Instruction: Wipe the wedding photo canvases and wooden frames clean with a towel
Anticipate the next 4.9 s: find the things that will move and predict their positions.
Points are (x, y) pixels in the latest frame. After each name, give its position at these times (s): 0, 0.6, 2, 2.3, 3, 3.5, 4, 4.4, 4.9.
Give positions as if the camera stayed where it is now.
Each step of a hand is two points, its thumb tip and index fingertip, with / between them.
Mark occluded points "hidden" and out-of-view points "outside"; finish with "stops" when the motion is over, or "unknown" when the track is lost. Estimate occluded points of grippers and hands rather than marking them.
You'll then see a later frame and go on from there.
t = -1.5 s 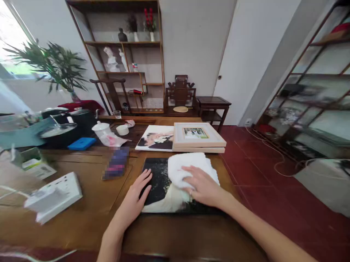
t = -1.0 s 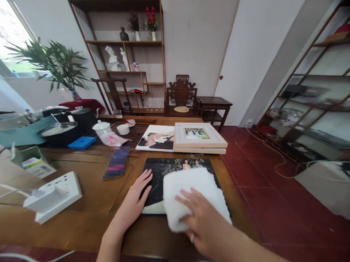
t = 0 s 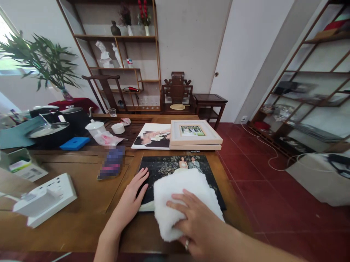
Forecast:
white folded towel: (185, 200) (177, 166) (174, 163) (160, 158) (206, 199) (202, 160) (214, 213) (199, 166) (210, 202)
right hand: (176, 245)/(171, 231) (166, 186)/(161, 181) (163, 176)/(160, 174) (149, 171)/(146, 169) (206, 234)/(200, 235) (196, 172)/(194, 172) (222, 253)/(206, 252) (194, 180)/(192, 178) (218, 239)/(204, 241)

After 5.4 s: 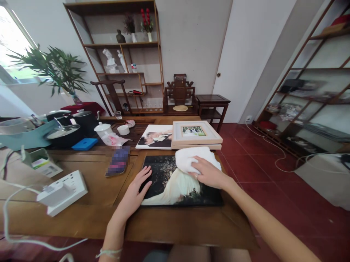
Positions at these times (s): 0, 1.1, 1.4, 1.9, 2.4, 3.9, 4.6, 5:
white folded towel: (197, 161) (191, 156) (196, 184) (188, 164) (189, 176) (181, 166) (180, 205) (179, 158)
right hand: (190, 172)/(188, 172) (184, 166)/(183, 167) (192, 212)/(186, 209) (180, 179)/(180, 177) (182, 199)/(180, 196) (169, 182)/(170, 178) (163, 248)/(167, 238) (165, 167)/(167, 165)

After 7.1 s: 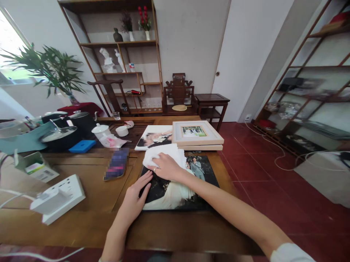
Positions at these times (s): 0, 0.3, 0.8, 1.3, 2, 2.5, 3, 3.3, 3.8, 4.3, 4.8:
white folded towel: (165, 158) (181, 158) (202, 166) (201, 168) (203, 195) (202, 161) (212, 205) (203, 167) (202, 171) (197, 175) (198, 178)
right hand: (148, 166)/(152, 165) (168, 165)/(171, 166) (195, 181)/(196, 184) (195, 181)/(196, 183) (205, 229)/(199, 227) (194, 171)/(195, 174) (214, 242)/(209, 242) (197, 181)/(197, 180) (195, 187)/(194, 188) (191, 194)/(193, 194) (188, 197)/(188, 198)

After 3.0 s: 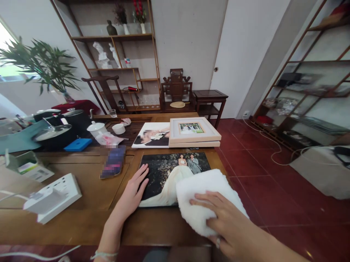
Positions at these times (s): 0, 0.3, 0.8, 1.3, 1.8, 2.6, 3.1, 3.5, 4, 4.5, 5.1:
white folded towel: (208, 201) (200, 163) (199, 168) (194, 171) (194, 175) (190, 159) (186, 179) (184, 155) (185, 195) (180, 155) (179, 189)
right hand: (210, 237)/(205, 236) (193, 177)/(194, 176) (191, 184)/(191, 185) (187, 191)/(189, 190) (184, 193)/(185, 194) (176, 169)/(178, 169) (176, 204)/(174, 199) (172, 164)/(174, 163) (171, 233)/(172, 224) (167, 164)/(168, 163) (168, 223)/(166, 214)

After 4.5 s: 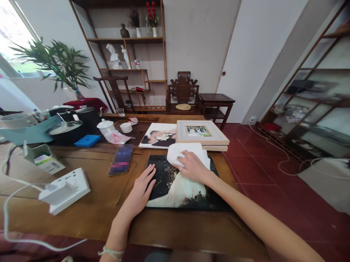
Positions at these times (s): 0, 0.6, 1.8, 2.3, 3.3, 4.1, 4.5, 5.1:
white folded towel: (188, 157) (186, 191) (182, 197) (173, 156) (206, 199) (210, 176) (209, 200) (207, 165)
right hand: (175, 165)/(176, 164) (176, 225)/(174, 216) (181, 233)/(176, 226) (158, 164)/(162, 164) (205, 234)/(197, 231) (203, 194)/(201, 195) (206, 236)/(203, 234) (199, 176)/(199, 177)

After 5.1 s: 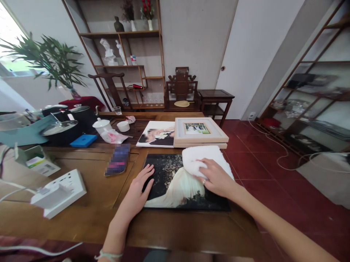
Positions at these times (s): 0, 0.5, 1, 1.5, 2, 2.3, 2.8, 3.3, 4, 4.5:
white folded towel: (206, 164) (209, 199) (209, 160) (212, 210) (204, 159) (202, 179) (196, 168) (197, 169) (187, 163) (188, 200)
right hand: (198, 175)/(198, 177) (211, 229)/(210, 232) (201, 169)/(206, 174) (213, 247)/(209, 248) (192, 166)/(193, 167) (193, 202)/(191, 202) (185, 184)/(188, 183) (185, 187)/(185, 184) (173, 175)/(175, 174) (175, 241)/(175, 230)

